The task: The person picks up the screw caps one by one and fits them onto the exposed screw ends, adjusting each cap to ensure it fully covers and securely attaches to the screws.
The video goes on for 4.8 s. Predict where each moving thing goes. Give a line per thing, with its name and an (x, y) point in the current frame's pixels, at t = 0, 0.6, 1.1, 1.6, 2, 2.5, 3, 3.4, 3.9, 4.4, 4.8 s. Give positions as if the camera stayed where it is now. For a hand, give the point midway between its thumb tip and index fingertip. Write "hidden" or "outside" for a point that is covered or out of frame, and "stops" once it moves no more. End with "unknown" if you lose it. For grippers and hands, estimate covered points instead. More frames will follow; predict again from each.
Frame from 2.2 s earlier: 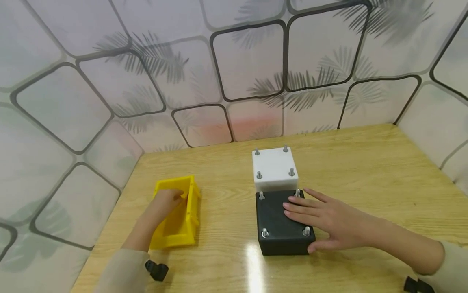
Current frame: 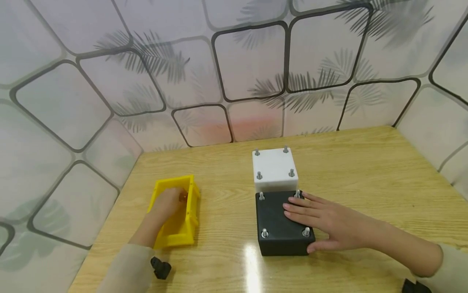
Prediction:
left hand: (186, 199) (185, 201) (185, 204) (184, 201) (185, 199) (184, 201) (181, 206) (181, 211) (184, 207) (180, 197) (177, 195)

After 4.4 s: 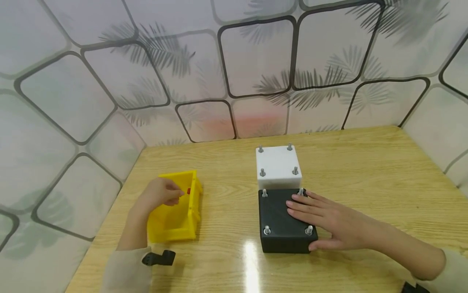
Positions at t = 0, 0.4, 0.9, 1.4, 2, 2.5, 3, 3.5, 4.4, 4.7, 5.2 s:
left hand: (183, 193) (180, 192) (180, 195) (181, 195) (189, 189) (194, 190) (201, 189) (204, 183) (219, 182) (226, 181) (234, 181)

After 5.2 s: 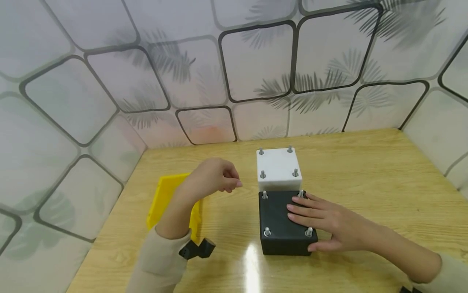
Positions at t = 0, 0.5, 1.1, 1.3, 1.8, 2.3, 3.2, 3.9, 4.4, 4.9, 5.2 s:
left hand: (240, 185) (252, 190) (264, 191) (267, 192) (272, 190) (279, 186) (294, 182) (301, 189) stops

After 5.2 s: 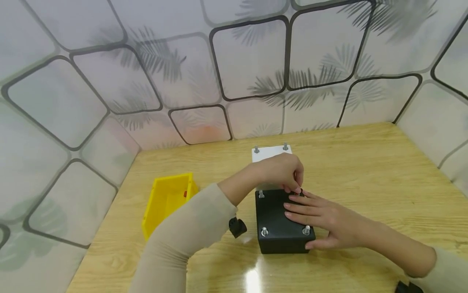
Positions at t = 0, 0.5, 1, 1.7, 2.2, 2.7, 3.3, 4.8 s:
left hand: (298, 189) (298, 188) (297, 184) (283, 180) (275, 175) (262, 176) (241, 182) (189, 182)

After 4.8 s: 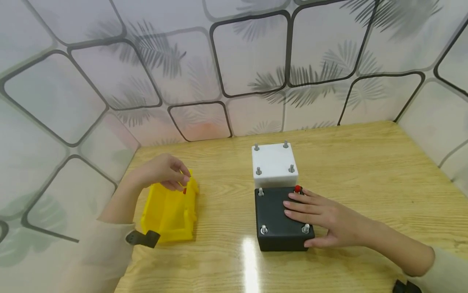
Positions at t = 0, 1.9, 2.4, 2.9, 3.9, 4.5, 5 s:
left hand: (188, 180) (183, 193) (184, 190) (182, 191) (184, 197) (182, 197) (183, 202)

